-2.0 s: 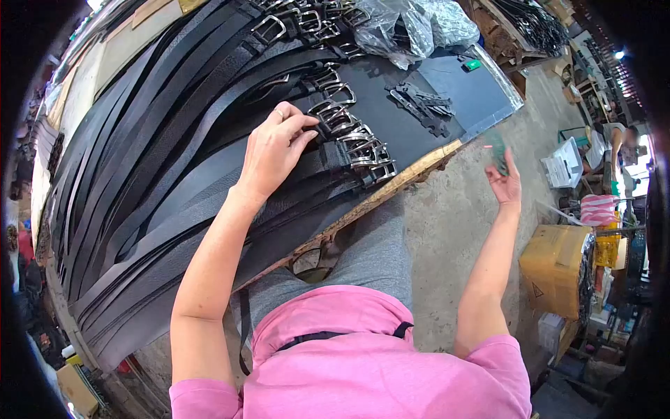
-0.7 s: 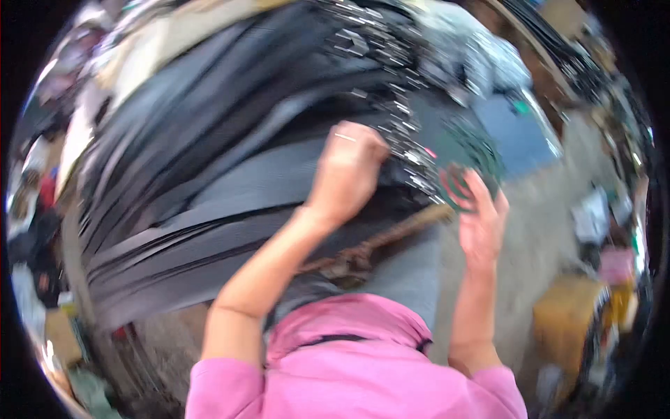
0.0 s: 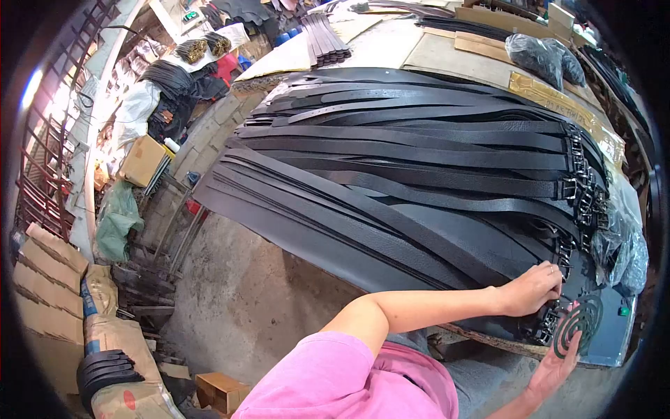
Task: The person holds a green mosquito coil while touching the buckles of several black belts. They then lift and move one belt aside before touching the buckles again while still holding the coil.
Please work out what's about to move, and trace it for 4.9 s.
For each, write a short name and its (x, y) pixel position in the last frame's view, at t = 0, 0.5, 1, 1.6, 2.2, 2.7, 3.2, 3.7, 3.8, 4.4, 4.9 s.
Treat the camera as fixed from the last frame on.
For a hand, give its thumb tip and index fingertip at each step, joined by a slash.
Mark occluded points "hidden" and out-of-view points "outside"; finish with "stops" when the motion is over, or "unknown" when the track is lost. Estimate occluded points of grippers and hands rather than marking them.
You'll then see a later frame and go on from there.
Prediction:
green mosquito coil: (577, 327) (563, 335) (558, 328) (556, 325) (556, 326) (563, 300) (554, 296) (552, 294) (551, 295) (578, 314) (587, 303)
left hand: (553, 296)/(553, 291) (541, 300)/(544, 298) (539, 300)/(543, 297) unknown
right hand: (578, 341)/(579, 323) (559, 339)/(562, 338) (554, 333)/(556, 334) (552, 329)/(553, 329) (552, 329)/(553, 331) (558, 304)/(559, 305) (552, 297)/(553, 304) (550, 296)/(551, 302) (549, 296)/(551, 303) (576, 315)/(576, 313) (586, 306)/(585, 302)

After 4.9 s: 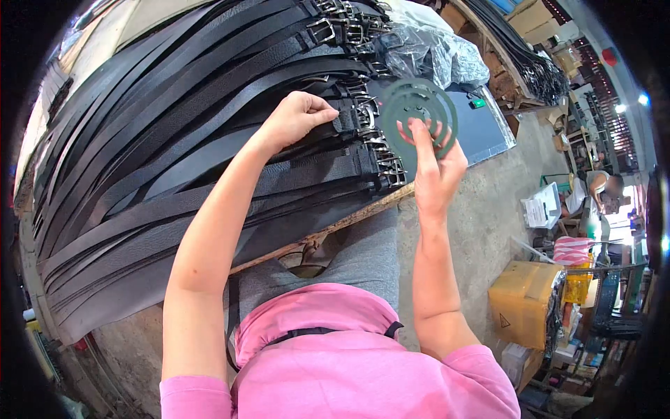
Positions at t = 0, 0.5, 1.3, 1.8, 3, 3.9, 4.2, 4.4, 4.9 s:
green mosquito coil: (418, 119) (383, 105) (358, 110) (361, 110) (379, 116) (385, 106) (386, 107) (383, 106) (374, 105)
left hand: (336, 114)/(334, 118) (334, 116)/(332, 106) (319, 111)/(321, 112) (322, 110)/(322, 112) (341, 124)/(335, 120) (345, 118)/(333, 118) (344, 118)/(332, 117) (345, 116)/(334, 120) (341, 111)/(335, 118)
right hand: (418, 124)/(414, 121) (385, 105)/(379, 107) (360, 110)/(359, 112) (362, 111)/(363, 113) (380, 118)/(381, 119) (386, 107)/(382, 109) (387, 108)/(383, 108) (384, 107)/(383, 109) (375, 105)/(375, 107)

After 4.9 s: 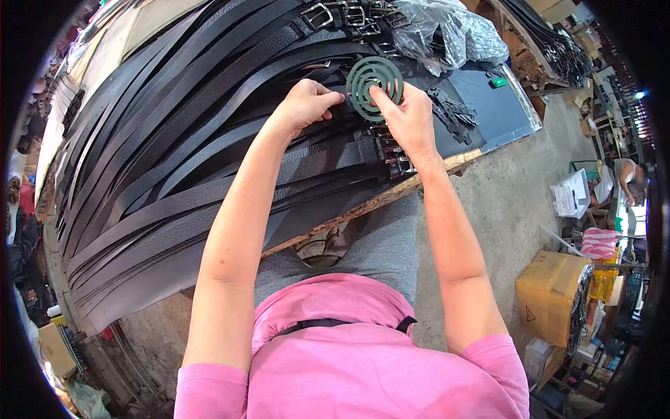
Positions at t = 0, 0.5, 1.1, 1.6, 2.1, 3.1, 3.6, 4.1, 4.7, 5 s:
green mosquito coil: (375, 88) (372, 88) (372, 88) (371, 89) (370, 89) (374, 86) (364, 99) (373, 91) (492, 117) (533, 151)
left hand: (343, 96)/(339, 104) (342, 97)/(338, 104) (341, 98)/(338, 104) (341, 98)/(337, 105) (342, 100)/(338, 105) (335, 101)/(332, 106) (323, 112)/(324, 112) (328, 108)/(320, 100) (368, 120)/(355, 103) (369, 120)/(367, 114)
right hand: (375, 88)/(377, 89) (371, 87)/(375, 89) (373, 87)/(375, 90) (372, 86)/(373, 88) (371, 88)/(372, 88) (373, 85)/(371, 88) (365, 100)/(367, 101) (373, 93)/(372, 93) (503, 116)/(495, 119) (538, 152)/(528, 149)

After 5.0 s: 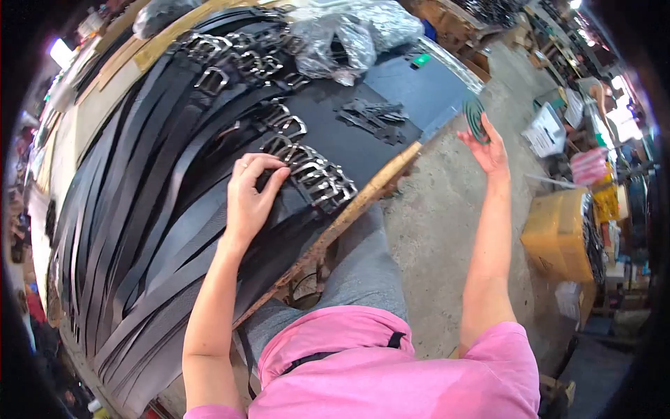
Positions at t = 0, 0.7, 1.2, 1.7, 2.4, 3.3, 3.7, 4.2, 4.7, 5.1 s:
green mosquito coil: (475, 118) (456, 143) (457, 117) (430, 77) (404, 31) (325, 142) (319, 161) (313, 170) (302, 184) (297, 192)
black belt with metal buckle: (180, 173) (180, 173) (174, 180) (168, 205) (109, 220) (210, 234) (173, 262) stops
left hand: (282, 170)/(278, 165) (279, 100)/(266, 82) (287, 85)/(275, 69) (277, 146)/(280, 109) unknown
right hand: (481, 118)/(469, 119) (461, 139)/(457, 144) (465, 123)/(452, 120) (444, 85)/(418, 81) (416, 37)/(403, 37) (335, 134)/(316, 144) (323, 155)/(322, 156) (313, 173)/(312, 168) (303, 190)/(302, 183) (299, 196)/(298, 186)

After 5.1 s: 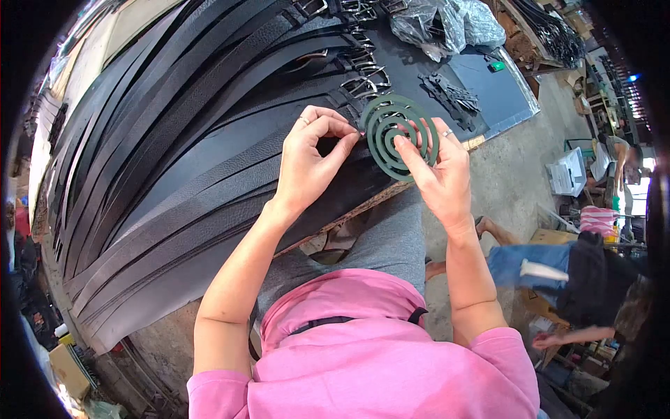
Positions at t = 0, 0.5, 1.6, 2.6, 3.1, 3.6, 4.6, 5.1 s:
green mosquito coil: (400, 137) (398, 139) (433, 104) (405, 106) (401, 105) (430, 110) (419, 140) (422, 135)
left hand: (353, 139)/(350, 134) (351, 138)/(349, 134) (375, 107)/(364, 105) (360, 119)/(357, 118) (361, 122)/(357, 121) (365, 132)/(368, 120) (368, 136)/(370, 129) (366, 133)/(367, 126)
right hand: (403, 141)/(402, 132) (400, 142)/(401, 135) (432, 104)/(429, 101) (406, 102)/(409, 105) (402, 102)/(412, 105) (431, 111)/(433, 110) (421, 142)/(421, 141) (425, 138)/(425, 136)

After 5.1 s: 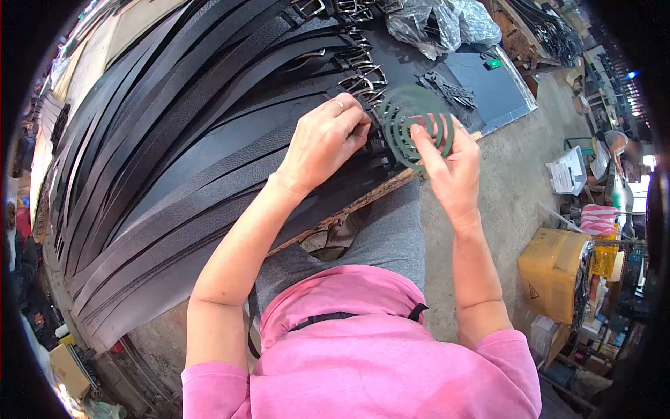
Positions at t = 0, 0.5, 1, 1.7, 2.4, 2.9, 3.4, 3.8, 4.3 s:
green mosquito coil: (416, 128) (376, 115) (373, 119) (445, 100) (418, 109) (401, 115) (394, 115) (411, 112) (423, 132)
left hand: (362, 128)/(363, 121) (337, 119)/(331, 118) (335, 120)/(328, 119) (349, 132)/(347, 120) (346, 116)/(350, 109) (347, 108)/(343, 107) (347, 105)/(342, 106) (342, 97)/(338, 98) (371, 133)/(368, 123)
right hand: (419, 130)/(419, 129) (377, 114)/(384, 116) (369, 117)/(385, 122) (445, 100)/(445, 101) (422, 108)/(413, 108) (403, 112)/(398, 119) (396, 112)/(391, 116) (415, 109)/(406, 110) (425, 132)/(422, 131)

